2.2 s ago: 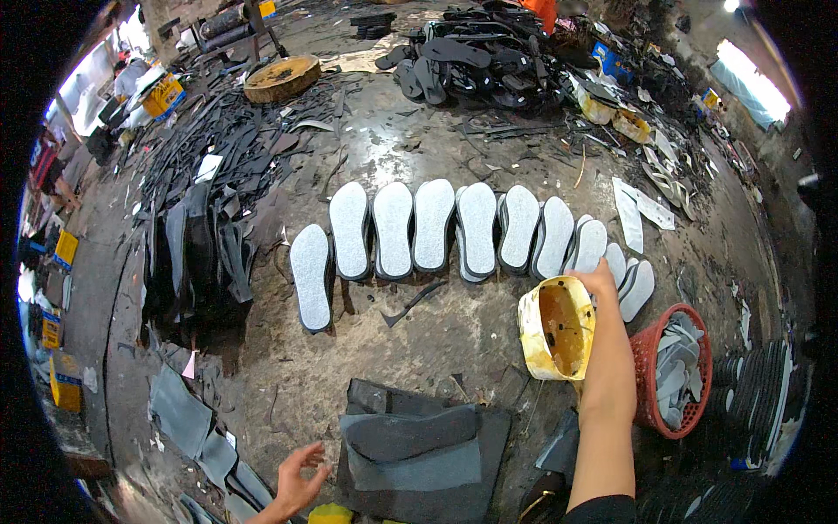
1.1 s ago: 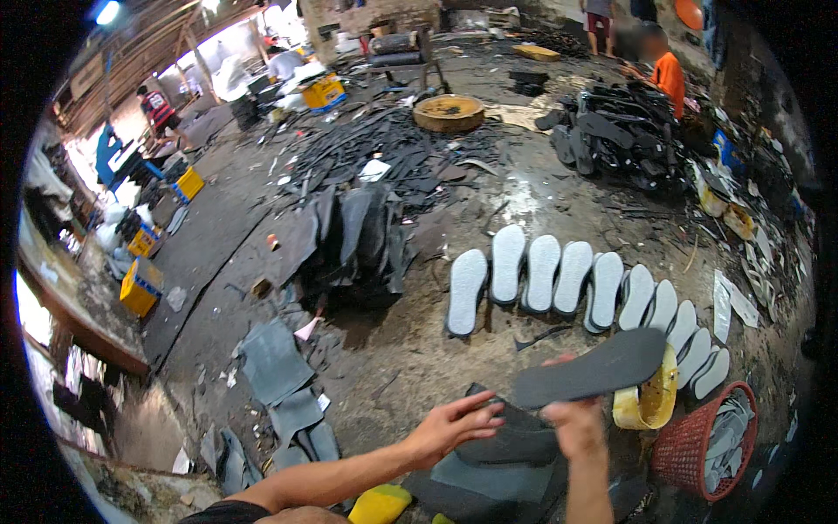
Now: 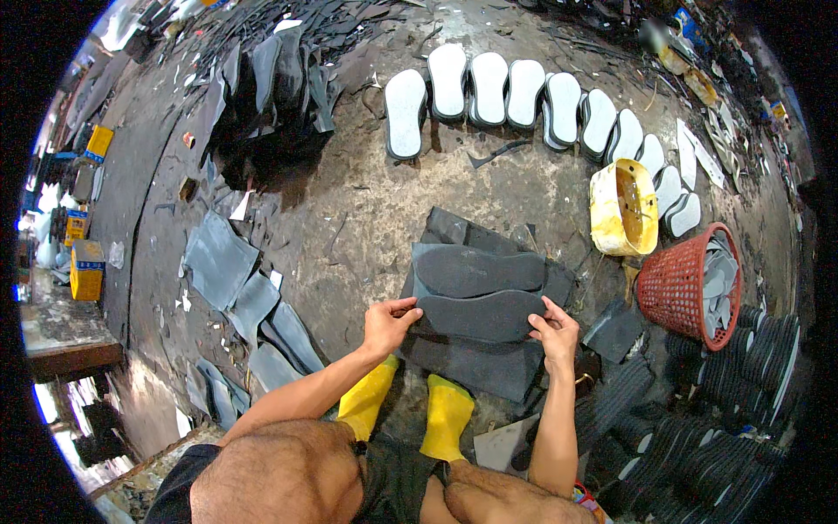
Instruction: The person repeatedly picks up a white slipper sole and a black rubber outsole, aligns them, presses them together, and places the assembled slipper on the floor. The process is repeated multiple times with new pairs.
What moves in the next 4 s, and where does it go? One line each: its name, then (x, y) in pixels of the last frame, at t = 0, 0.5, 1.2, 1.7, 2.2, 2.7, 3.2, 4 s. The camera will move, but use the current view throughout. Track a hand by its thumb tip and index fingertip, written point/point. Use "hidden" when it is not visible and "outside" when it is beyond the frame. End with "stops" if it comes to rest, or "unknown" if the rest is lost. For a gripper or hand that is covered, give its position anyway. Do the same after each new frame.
black and white slipper sole: (482, 270) (482, 270) (480, 277) hidden hidden hidden (516, 282) (509, 317)
black and white slipper sole: (479, 316) (478, 318) (498, 320) hidden hidden hidden hidden hidden
grey and black rectangular rubber sheet: (477, 293) (477, 293) (478, 295) (527, 293) (529, 306) (512, 313) (496, 330) (493, 368)
left hand: (418, 312)/(412, 302) (418, 312)/(412, 301) (465, 342)/(477, 312) (476, 324)/(482, 294) (465, 304)/(487, 302) (477, 353)/(482, 288) (454, 366)/(472, 309) (434, 390)/(458, 347)
right hand: (531, 318)/(543, 298) (530, 318)/(541, 299) (559, 354)/(565, 348) (528, 333)/(558, 308) (556, 340)/(582, 297) (533, 357)/(557, 306) (565, 330)/(584, 317) (564, 350)/(583, 342)

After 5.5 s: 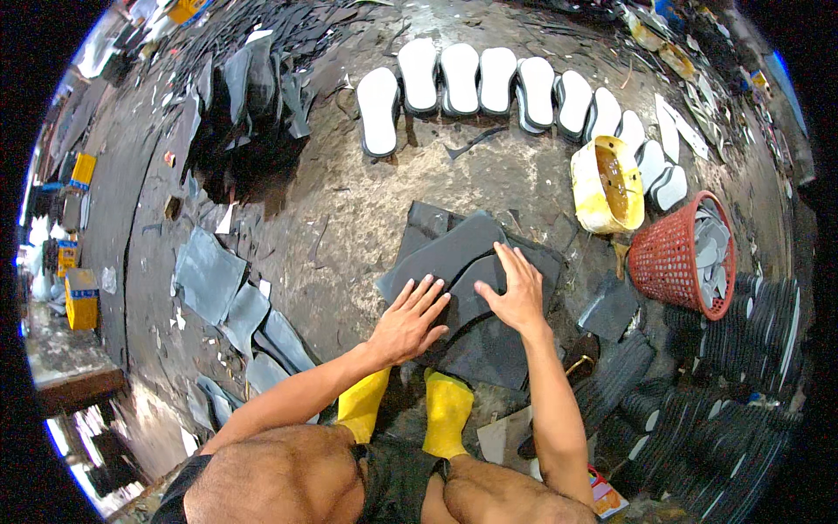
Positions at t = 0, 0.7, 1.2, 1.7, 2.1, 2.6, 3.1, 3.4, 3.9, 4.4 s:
black and white slipper sole: (443, 258) (450, 272) (464, 268) (452, 292) hidden hidden hidden hidden hidden hidden
black and white slipper sole: (471, 296) (474, 313) (470, 316) (465, 340) hidden hidden hidden hidden hidden hidden
grey and black rectangular rubber sheet: (456, 278) (461, 296) (466, 295) (463, 313) (441, 282) (451, 285) (458, 290) (467, 290) (463, 298) (279, 111)
left hand: (442, 330)/(451, 297) (446, 350)/(457, 319) (425, 296)/(413, 255) (421, 323)/(411, 285) (360, 265)/(389, 234) (393, 292)/(416, 273) (432, 324)/(424, 291) (433, 315)/(422, 284) (445, 332)/(397, 249) (199, 148)/(225, 137)
right hand: (481, 289)/(498, 249) (448, 295)/(455, 258) (514, 268)/(531, 253) (496, 302)/(515, 275) (479, 369)/(477, 350) (466, 305)/(511, 236) (450, 311)/(539, 225) (481, 313)/(541, 233) (485, 312)/(518, 254) (498, 304)/(524, 263)

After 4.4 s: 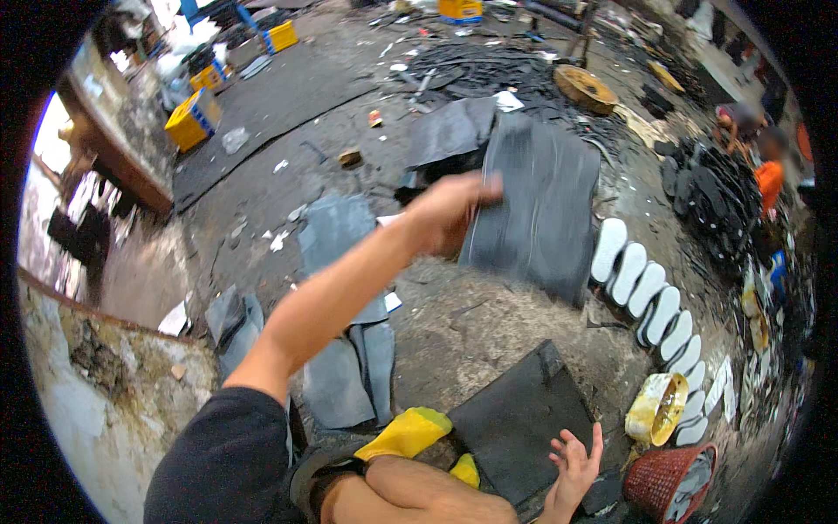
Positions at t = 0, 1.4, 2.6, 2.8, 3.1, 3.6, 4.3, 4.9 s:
grey and black rectangular rubber sheet: (534, 207) (461, 122) stops
grey and black curved-edge rubber sheet: (334, 384) (334, 384) (334, 384) (334, 384) (334, 384) (352, 373) (380, 356) (584, 412)
bunch of narrow rubber sheets: (377, 367) (377, 367) (377, 367) (377, 367) (382, 360) (323, 369) (271, 338) (414, 350)
left hand: (488, 185)/(496, 190) (358, 258)/(351, 242) (323, 266)/(317, 257) (342, 370)/(328, 352) (380, 413)/(365, 386) (298, 385)/(316, 384) (245, 364)/(256, 335) (518, 366)/(509, 318)
right hand: (574, 442)/(596, 427) (621, 513)/(629, 501) (544, 442)/(548, 430) (464, 401)/(469, 388) (376, 386)/(393, 379) (371, 368)/(362, 358) (418, 369)/(431, 346) (613, 419)/(624, 386)

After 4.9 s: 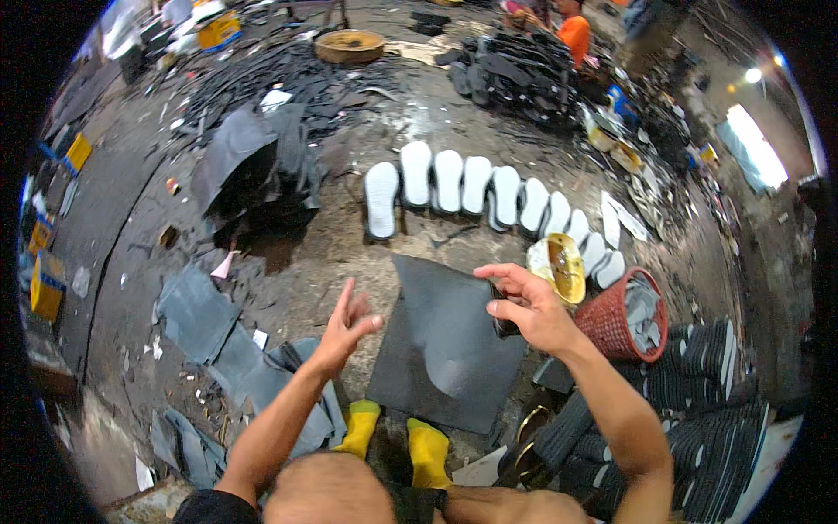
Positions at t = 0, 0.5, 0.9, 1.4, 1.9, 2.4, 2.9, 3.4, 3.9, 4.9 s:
grey and black curved-edge rubber sheet: (452, 327) (441, 357) (442, 368) (461, 337) (451, 347) stops
black and white slipper sole: (533, 204) (533, 204) (533, 204) (533, 204) (533, 204) (533, 204) (533, 204) (533, 204) (533, 204) (496, 300)
left hand: (377, 323)/(351, 287) (389, 360)/(384, 332) (386, 355)/(386, 329) (435, 383)/(449, 357) (413, 407)/(429, 377) (417, 416)/(432, 385) (388, 401)/(394, 370) (390, 243)/(364, 204) (371, 340)/(370, 308) (432, 320)/(426, 291)
right hand: (490, 316)/(478, 282) (483, 357)/(486, 340) (471, 359)/(476, 348) (499, 343)/(499, 334) (528, 334)/(527, 332) (497, 354)/(503, 334) (468, 370)/(482, 343) (476, 280)/(478, 266) (524, 233)/(526, 212) (571, 287)/(570, 275)

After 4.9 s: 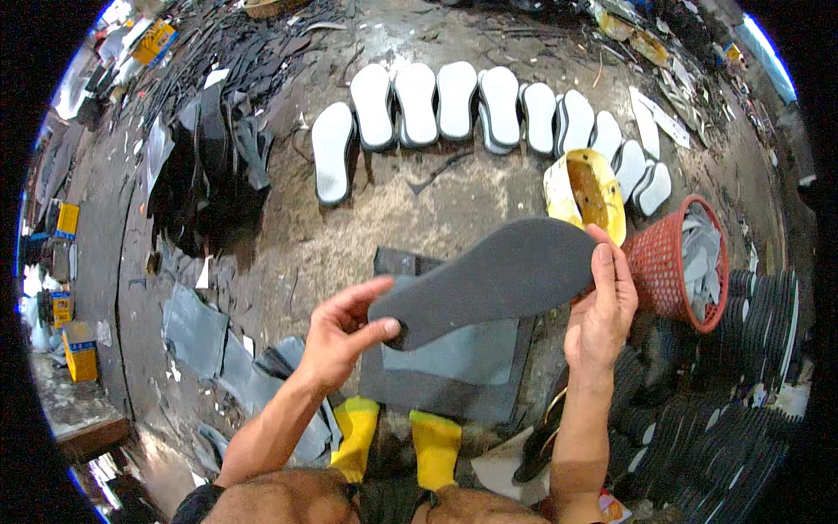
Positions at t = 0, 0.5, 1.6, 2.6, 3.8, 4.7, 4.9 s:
grey and black curved-edge rubber sheet: (452, 347) (452, 347) (452, 347) (469, 355) (465, 415) (338, 429) (336, 436)
black and white slipper sole: (484, 282) (450, 355) (447, 356) hidden (460, 392) (302, 417) (301, 413)
left hand: (393, 323)/(387, 276) (389, 344)/(385, 331) (391, 353)/(392, 342) (412, 358)/(436, 337) (419, 432)/(437, 395) (368, 435)/(365, 397) (373, 443)/(372, 402)
right hand: (604, 248)/(602, 223) (511, 364)/(519, 349) (507, 361)/(513, 350) (499, 376)/(513, 352) (525, 367)/(534, 358) (427, 375)/(419, 382) (432, 364)/(427, 369)

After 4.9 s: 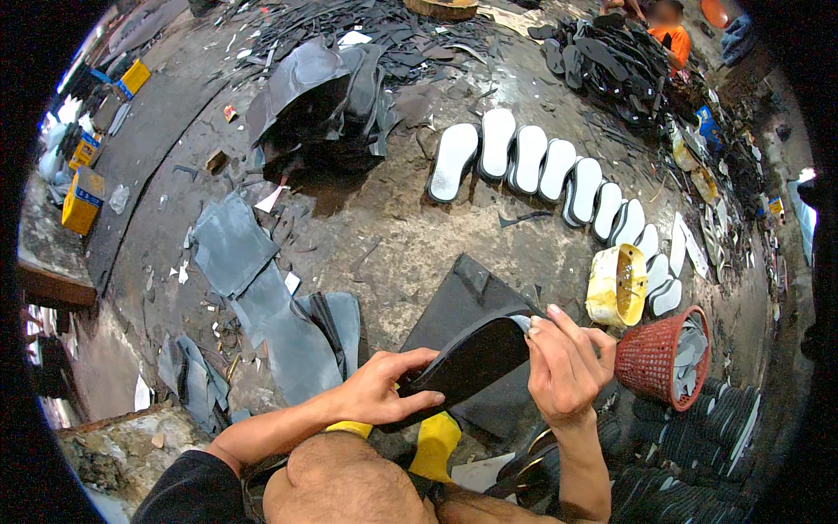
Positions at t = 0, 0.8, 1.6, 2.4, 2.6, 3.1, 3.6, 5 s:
grey and black curved-edge rubber sheet: (471, 363) (437, 297) (557, 232) (267, 354) (267, 354) (267, 354) (287, 346) (202, 355)
black and white slipper sole: (469, 330) (419, 300) (301, 357) (269, 374) (353, 359) (439, 391) stops
left hand: (438, 401)/(449, 364) (413, 275)/(460, 297) (293, 392)/(312, 358) (324, 393)/(315, 363) (320, 390)/(319, 362) (248, 445)/(233, 442) (363, 376)/(353, 358) (168, 344)/(180, 332)
right hand: (536, 336)/(541, 334) (441, 386)/(446, 377) (621, 189)/(618, 185) (392, 378)/(395, 355) (417, 347)/(429, 319) (557, 339)/(557, 331) (547, 358)/(569, 340) (303, 342)/(327, 267)

